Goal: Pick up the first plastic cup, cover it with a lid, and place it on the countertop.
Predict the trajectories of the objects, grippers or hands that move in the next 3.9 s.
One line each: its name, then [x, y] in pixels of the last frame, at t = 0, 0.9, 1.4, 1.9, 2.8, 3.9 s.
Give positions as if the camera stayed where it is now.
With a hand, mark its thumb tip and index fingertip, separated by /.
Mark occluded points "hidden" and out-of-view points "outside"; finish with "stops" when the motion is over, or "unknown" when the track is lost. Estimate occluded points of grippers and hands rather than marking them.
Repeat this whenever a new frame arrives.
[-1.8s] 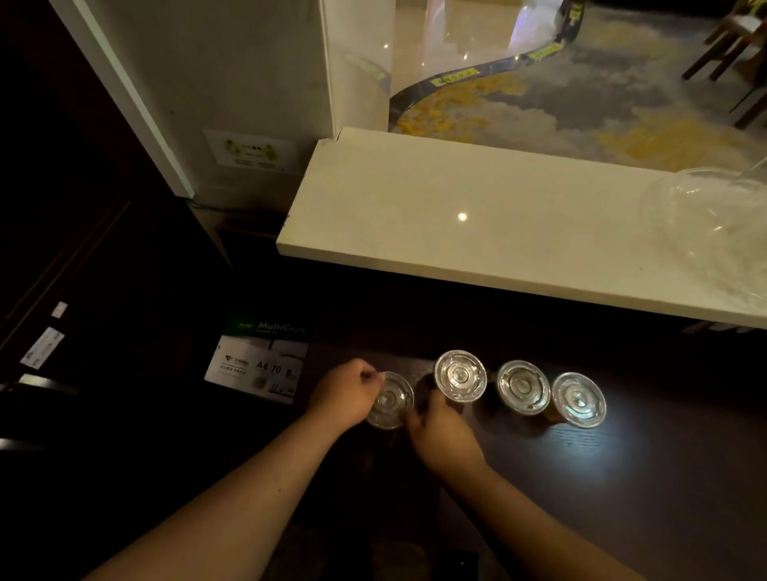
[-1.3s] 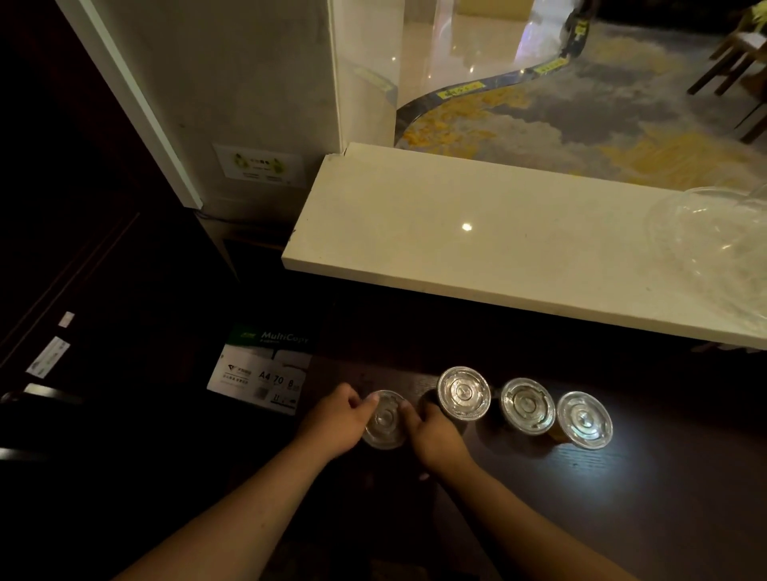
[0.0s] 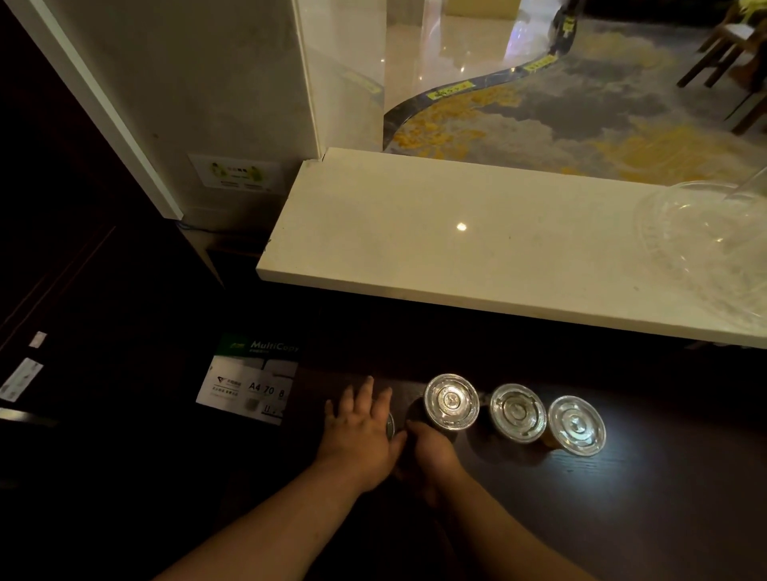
lidded plastic cup of reddish-brown drink: [386, 426] [426, 242] [528, 115] [547, 113] [533, 107] [526, 115]
left hand: [404, 430]/[382, 383] [396, 180]/[405, 211] outside/[511, 31] outside/[535, 17] [485, 55]/[598, 117] [480, 71]/[586, 139]
right hand: [408, 428]/[387, 435] [452, 230]/[441, 211] [610, 85]/[582, 46] [650, 51]/[595, 54] outside outside

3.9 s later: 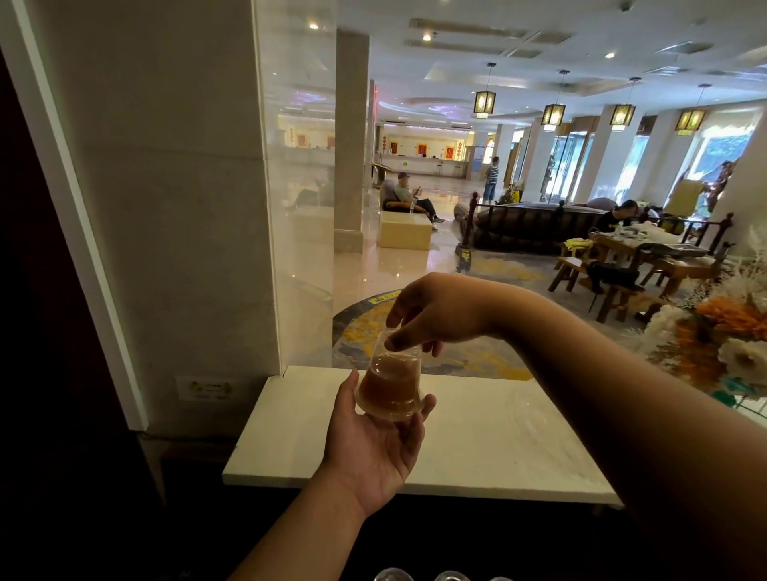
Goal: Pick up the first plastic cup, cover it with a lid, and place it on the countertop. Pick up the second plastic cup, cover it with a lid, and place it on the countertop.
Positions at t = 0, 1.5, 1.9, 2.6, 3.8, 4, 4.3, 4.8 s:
lidded plastic cup of reddish-brown drink: [392, 376] [352, 407] [348, 419] stops
lidded plastic cup of reddish-brown drink: [393, 576] [393, 576] [393, 576] outside outside outside outside outside
left hand: [364, 366]/[420, 387] [366, 423]/[357, 378] [405, 558]/[399, 518] outside outside outside outside/[373, 580] outside/[368, 565]
right hand: [389, 337]/[392, 322] [360, 437]/[348, 427] [426, 559]/[415, 550] outside outside outside outside outside

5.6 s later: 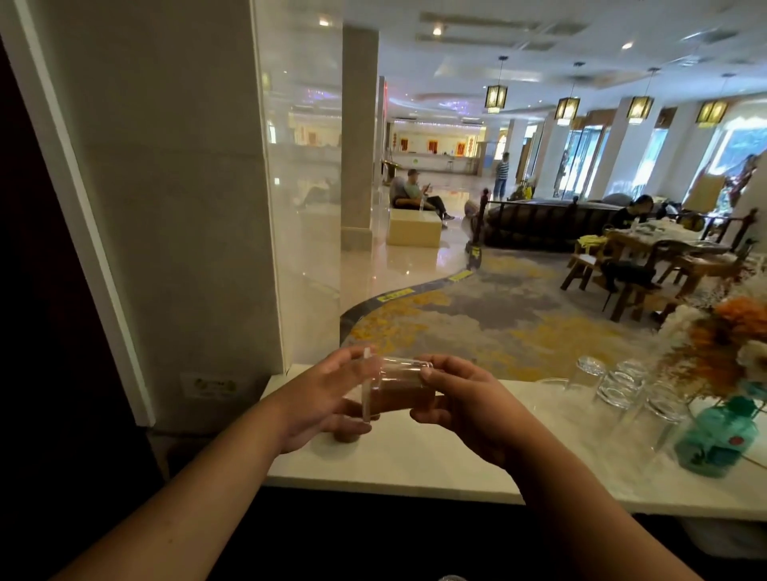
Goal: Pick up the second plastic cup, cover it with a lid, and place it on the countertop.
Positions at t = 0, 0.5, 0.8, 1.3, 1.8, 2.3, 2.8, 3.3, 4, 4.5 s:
lidded plastic cup of reddish-brown drink: [398, 386] [393, 392] [397, 396] [388, 368] [400, 362] [405, 370] [402, 350] [407, 339] [405, 405] [402, 408]
left hand: [385, 359]/[381, 352] [378, 357]/[379, 360] [380, 356]/[381, 363] [356, 362]/[405, 387] [376, 367]/[429, 382] [385, 371]/[441, 387] [379, 319]/[406, 345] [433, 337]/[421, 282] [416, 425]/[416, 377] [440, 444]/[440, 403]
right hand: [421, 372]/[408, 366] [415, 389]/[406, 368] [415, 395]/[407, 371] [398, 344]/[396, 321] [395, 329]/[391, 311] [398, 333]/[398, 316] [433, 345]/[419, 313] [423, 357]/[409, 352] [410, 429]/[404, 421] [438, 449]/[431, 436]

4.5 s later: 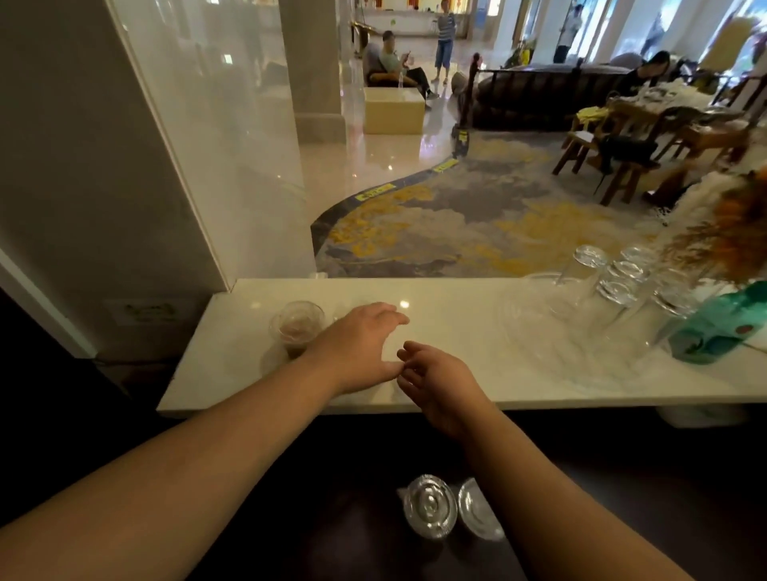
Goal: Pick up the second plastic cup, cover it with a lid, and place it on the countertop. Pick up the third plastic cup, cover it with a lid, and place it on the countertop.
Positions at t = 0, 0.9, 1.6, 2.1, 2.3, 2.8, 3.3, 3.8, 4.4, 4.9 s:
lidded plastic cup of dark drink: [429, 508] [378, 531] [335, 545] [336, 543] [336, 544] [339, 543] [356, 537] [349, 524] [338, 424] [332, 399]
left hand: [406, 363]/[407, 315] [387, 566]/[366, 490] [325, 543]/[312, 550] [326, 542]/[315, 559] [325, 514]/[312, 530] [326, 518]/[314, 540] [376, 534]/[360, 480] [362, 540]/[358, 491] [316, 382]/[338, 397] [317, 349]/[331, 355]
right hand: [406, 366]/[399, 351] [399, 542]/[383, 543] [349, 518]/[366, 526] [350, 516]/[363, 522] [351, 543]/[356, 558] [355, 542]/[361, 555] [375, 517]/[359, 539] [376, 535]/[355, 548] [366, 406]/[363, 387] [375, 382]/[362, 356]

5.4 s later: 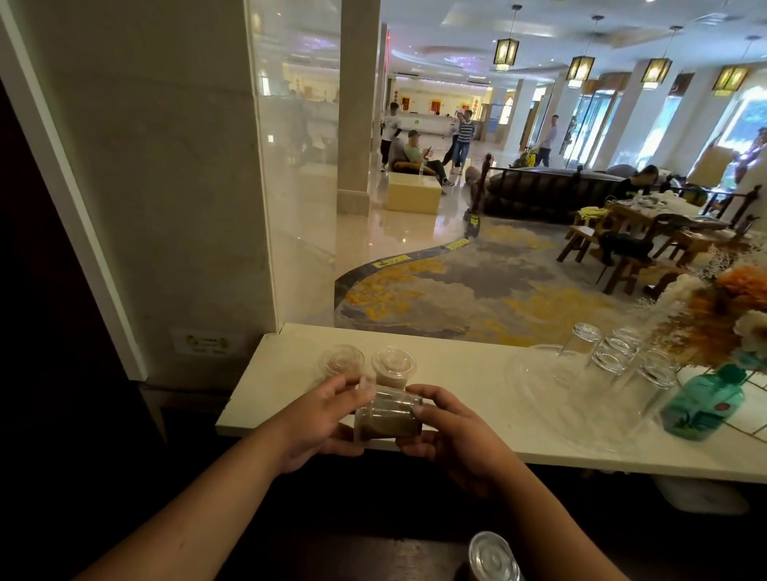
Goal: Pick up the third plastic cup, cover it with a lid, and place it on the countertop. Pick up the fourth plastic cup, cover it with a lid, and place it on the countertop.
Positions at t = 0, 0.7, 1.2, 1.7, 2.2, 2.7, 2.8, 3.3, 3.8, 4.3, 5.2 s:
lidded plastic cup of dark drink: [388, 414] [394, 410] [396, 359] [400, 359] [402, 364] [443, 341] [446, 344] [452, 373] [450, 378] [443, 377] [443, 377]
lidded plastic cup of amber drink: [491, 559] [491, 559] [491, 559] [491, 559] [491, 559] [491, 559] [491, 559] [491, 559] [491, 559] [491, 559] [366, 565]
left hand: [381, 389]/[379, 378] [381, 386]/[380, 368] [377, 364]/[427, 382] [374, 356]/[426, 372] [375, 359]/[431, 378] [435, 309]/[421, 315] [472, 324]/[441, 302] [475, 379]/[466, 341] [469, 386]/[464, 349] [526, 537]/[514, 495] [348, 555]/[341, 563]
right hand: [409, 409]/[399, 393] [416, 397]/[406, 395] [392, 327]/[398, 300] [405, 326]/[399, 305] [404, 335]/[395, 310] [471, 357]/[465, 321] [475, 373]/[465, 345] [465, 406]/[453, 389] [464, 407]/[449, 397] [539, 542]/[525, 524] [376, 578]/outside

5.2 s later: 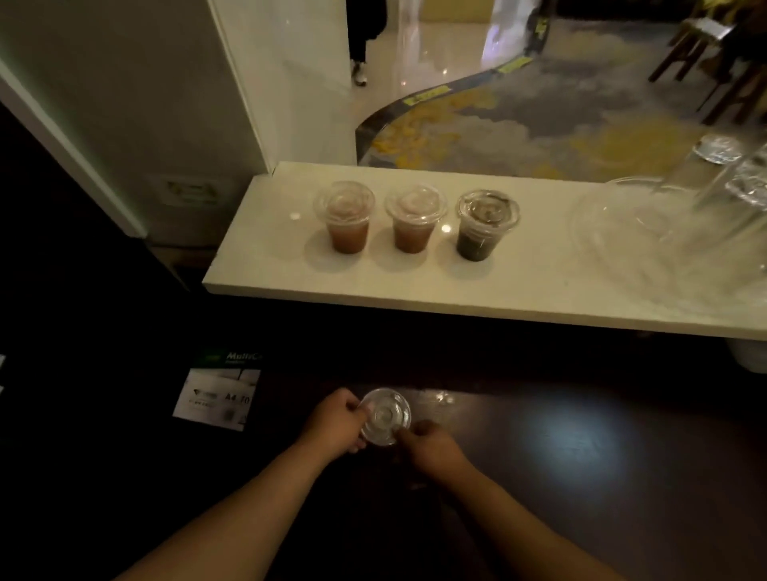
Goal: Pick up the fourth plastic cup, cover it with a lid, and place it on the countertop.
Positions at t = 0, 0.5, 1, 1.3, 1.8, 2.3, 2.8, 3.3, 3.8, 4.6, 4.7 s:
lidded plastic cup of amber drink: [385, 417] [380, 418] [383, 415] [382, 414] [399, 409] [391, 385] [426, 316] [436, 269] [443, 266] [443, 240] [441, 237]
left hand: [368, 405]/[360, 412] [368, 399]/[356, 407] [371, 397]/[357, 406] [370, 414]/[360, 422] [416, 423]/[399, 371] [412, 400]/[401, 368] [414, 268]/[416, 291] [428, 235]/[424, 236] [429, 248]/[428, 218] [407, 206]/[469, 244] [411, 205]/[485, 238]
right hand: [395, 429]/[396, 443] [395, 411]/[404, 423] [401, 404]/[408, 420] [397, 397]/[404, 409] [421, 406]/[389, 417] [421, 393]/[401, 405] [456, 306]/[445, 282] [463, 267]/[457, 238] [469, 239]/[449, 243] [460, 196]/[462, 173] [455, 158]/[452, 146]

